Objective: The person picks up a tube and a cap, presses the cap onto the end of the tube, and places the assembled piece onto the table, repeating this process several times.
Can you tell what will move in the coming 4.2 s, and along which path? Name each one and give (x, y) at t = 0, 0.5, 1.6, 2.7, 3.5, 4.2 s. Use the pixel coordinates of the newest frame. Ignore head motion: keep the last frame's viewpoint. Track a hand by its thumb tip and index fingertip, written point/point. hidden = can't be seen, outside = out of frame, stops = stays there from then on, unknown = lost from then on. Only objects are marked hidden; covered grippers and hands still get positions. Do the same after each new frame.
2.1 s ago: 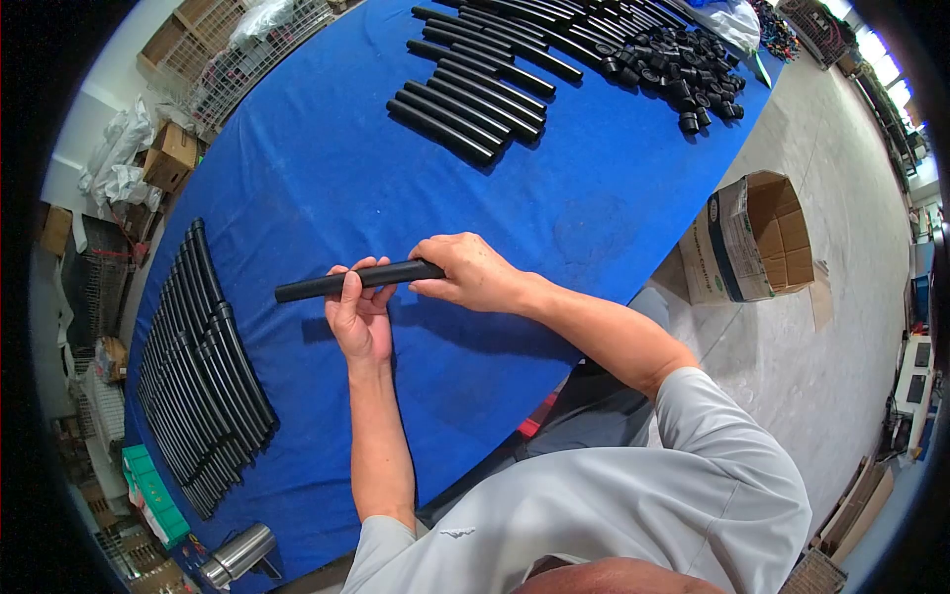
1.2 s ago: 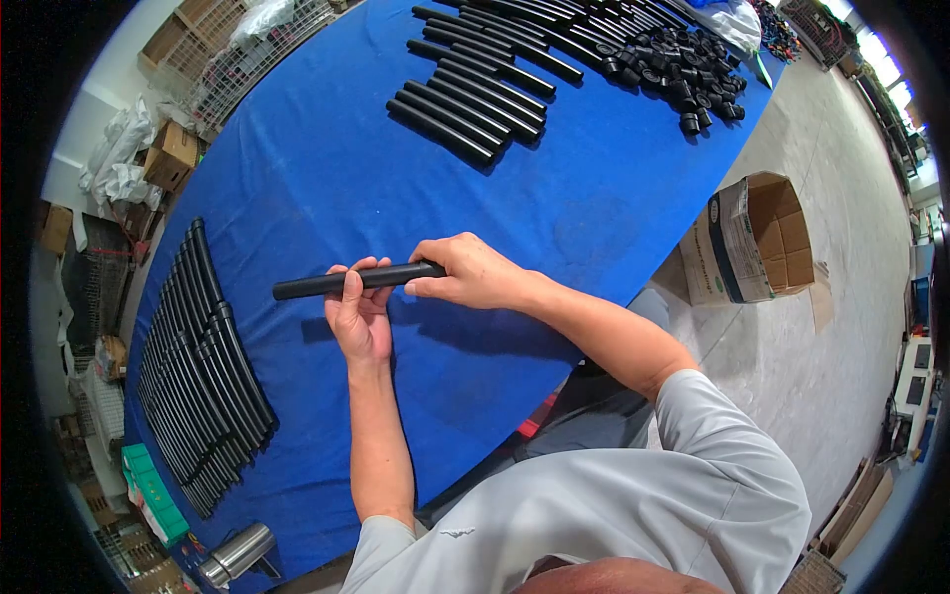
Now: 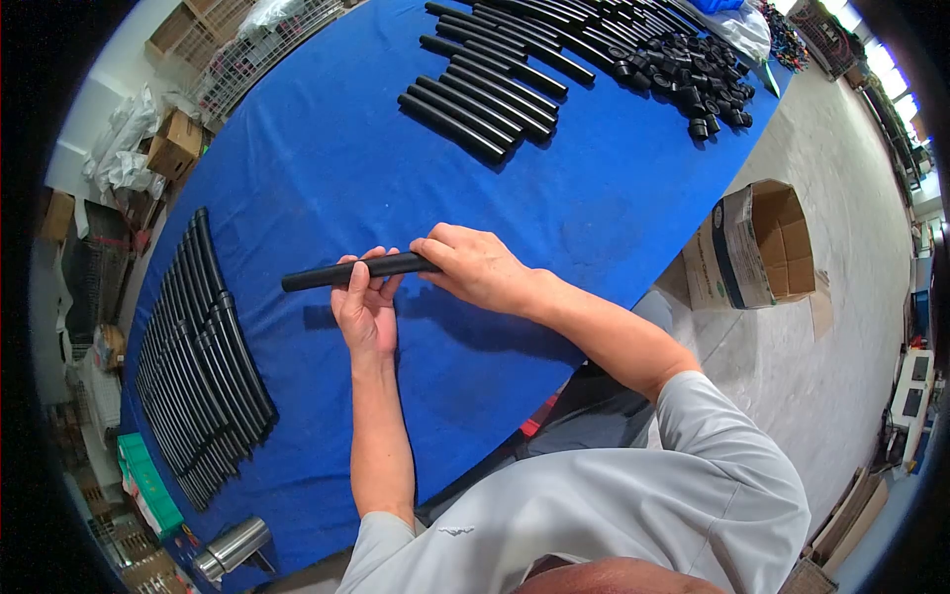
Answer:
right hand: (424, 279)/(418, 250) (423, 281)/(428, 261) (428, 278)/(432, 259) (425, 283)/(428, 254) (430, 285)/(434, 263) (425, 283)/(426, 249)

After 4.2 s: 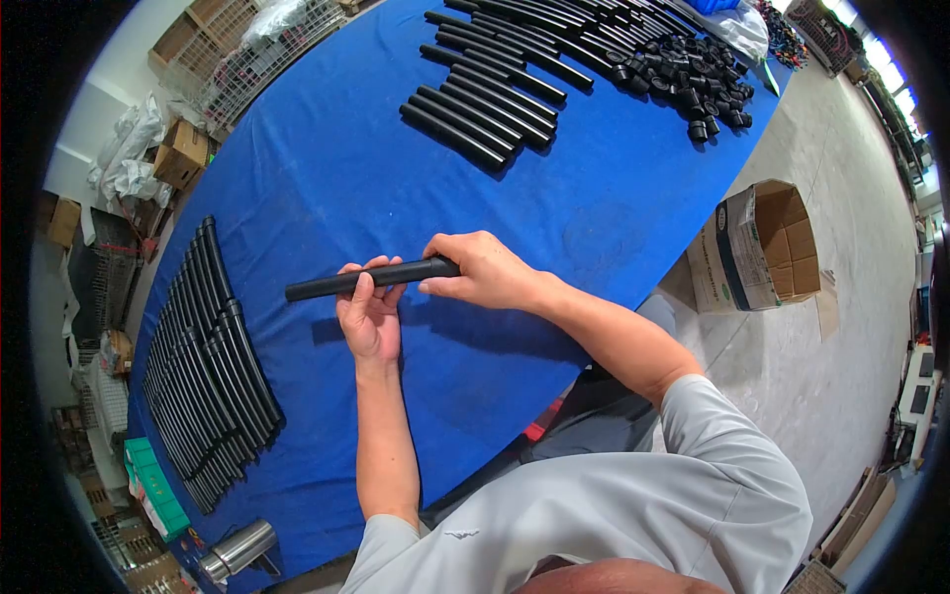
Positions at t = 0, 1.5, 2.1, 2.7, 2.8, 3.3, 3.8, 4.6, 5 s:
black tube with end cap: (373, 276) (373, 278) (374, 279) (363, 281) (361, 282) (373, 303) (398, 327) (203, 334) (200, 353)
left hand: (361, 278)/(360, 265) (359, 279)/(358, 266) (358, 279)/(355, 267) (372, 279)/(360, 266) (369, 282)/(359, 267) (301, 319)/(283, 299) (389, 352)/(373, 329) (223, 362)/(212, 368) (217, 372)/(207, 378)
right hand: (428, 290)/(429, 256) (430, 295)/(432, 269) (427, 295)/(429, 268) (429, 296)/(435, 281) (428, 300)/(435, 294) (443, 303)/(452, 284) (449, 316)/(446, 296) (446, 282)/(417, 230) (447, 281)/(416, 233)

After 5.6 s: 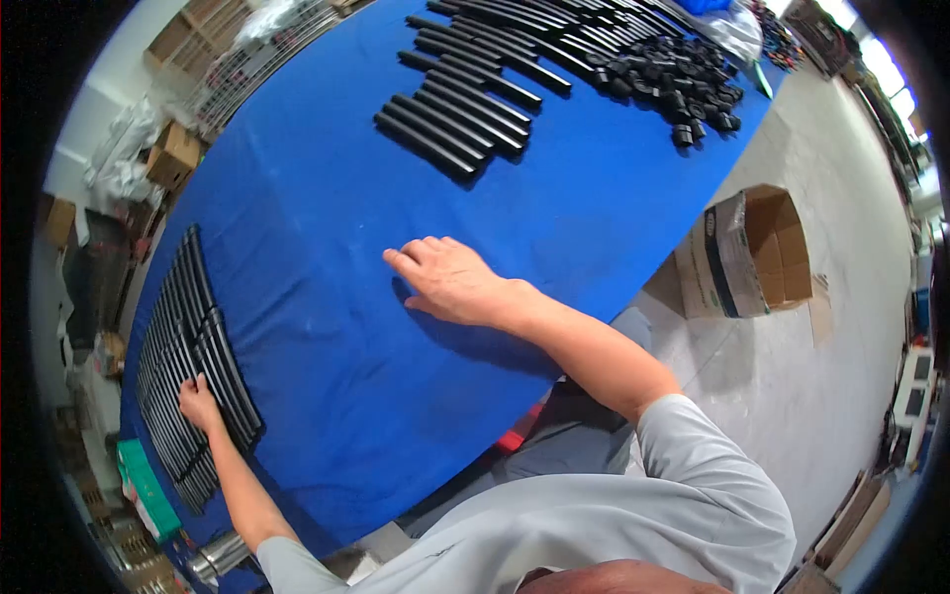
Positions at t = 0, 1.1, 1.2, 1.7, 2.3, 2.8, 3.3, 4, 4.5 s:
left hand: (198, 375)/(188, 383) (400, 185)/(361, 165) (400, 185)/(364, 165) (401, 185)/(366, 165) (400, 184)/(370, 166) (400, 187)/(373, 170) (402, 187)/(381, 169) stops
right hand: (412, 301)/(392, 256) (667, 132)/(709, 110) (668, 128)/(708, 107) (659, 124)/(680, 102) (622, 129)/(636, 100) (630, 90)/(650, 68) (598, 71)/(616, 47) (618, 47)/(640, 52) (648, 95)/(664, 110)

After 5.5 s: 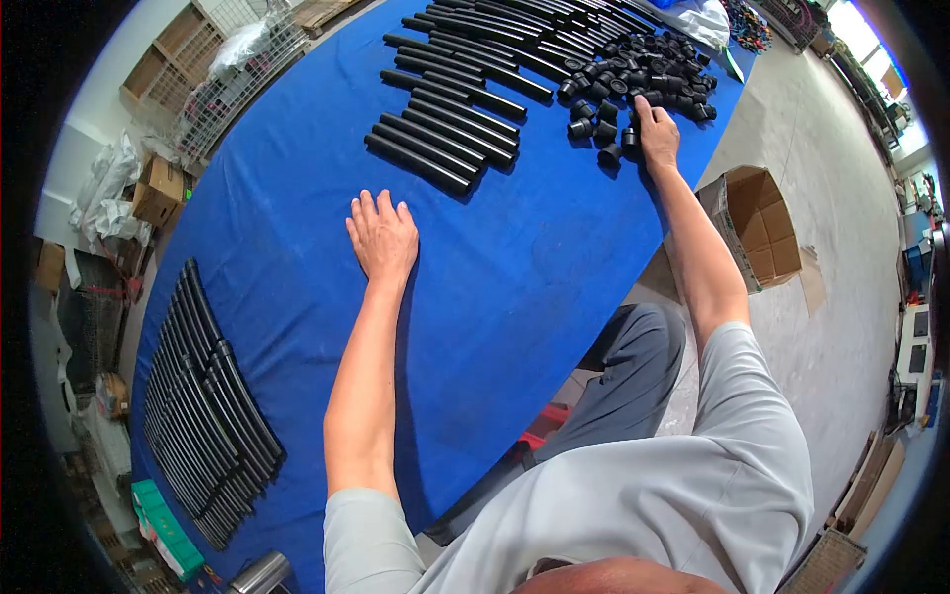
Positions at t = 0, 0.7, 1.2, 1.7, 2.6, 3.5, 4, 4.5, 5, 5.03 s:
right hand: (637, 99)/(643, 115) (655, 85)/(671, 70) (647, 82)/(666, 70) (650, 74)/(663, 61) (657, 134)/(655, 115) (663, 117)/(652, 106) (635, 115)/(635, 103) (644, 163)/(646, 145) (649, 199)/(650, 178) (645, 217)/(645, 196)

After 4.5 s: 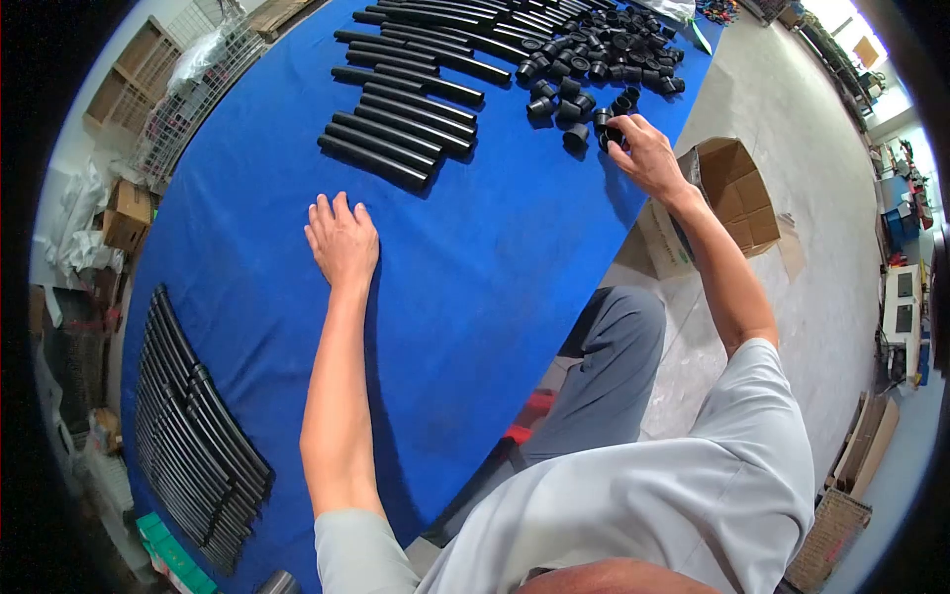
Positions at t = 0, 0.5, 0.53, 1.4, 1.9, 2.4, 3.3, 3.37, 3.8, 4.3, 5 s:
red plastic stool: (528, 416) (528, 416) (528, 416) (528, 416) (528, 416) (528, 416) (528, 416) (528, 416) (528, 416) (528, 416) (497, 411)
left hand: (358, 206)/(337, 195) (357, 205)/(339, 194) (356, 206)/(340, 195) (380, 406)/(354, 384) (380, 405)/(352, 381) unknown
right hand: (611, 141)/(612, 122) (618, 178)/(618, 156) (615, 197)/(614, 175) (523, 482)/(523, 469) (490, 441)/(490, 428) (476, 418)/(455, 400) (482, 381)/(461, 352) (481, 381)/(463, 352) (487, 385)/(464, 357) (491, 386)/(474, 364) (515, 426)/(510, 418)

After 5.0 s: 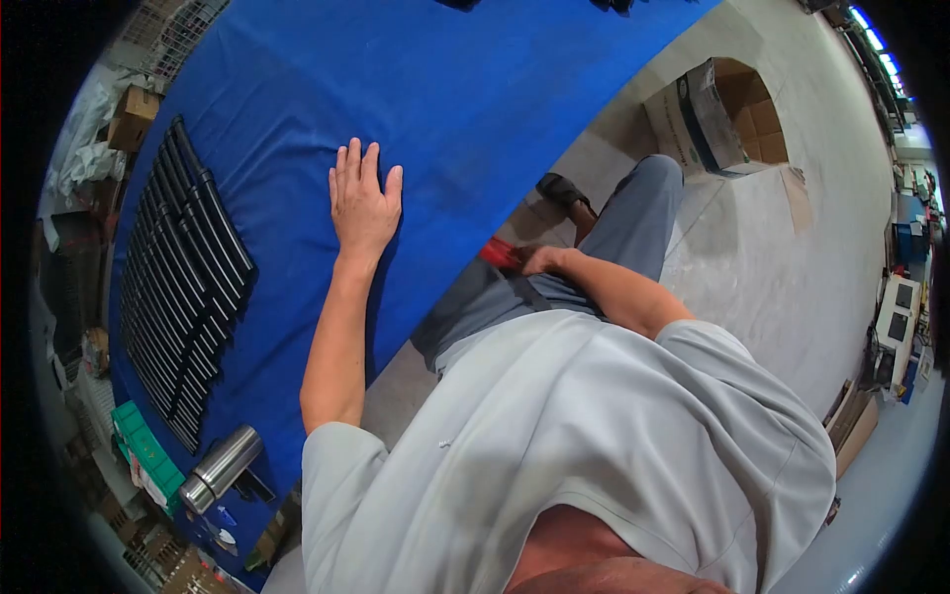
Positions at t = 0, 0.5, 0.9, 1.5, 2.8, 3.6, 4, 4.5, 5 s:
red plastic stool: (502, 255) (498, 252) (521, 255) hidden (592, 139) (592, 139) (592, 139) (592, 139) hidden
right hand: (519, 271)/(514, 265) (519, 278)/(517, 275) (507, 267)/(504, 265) (567, 181)/(565, 183) (628, 147)/(609, 141) (570, 45)/(566, 41) (576, 29)/(571, 23) (616, 5)/outside (612, 3)/outside

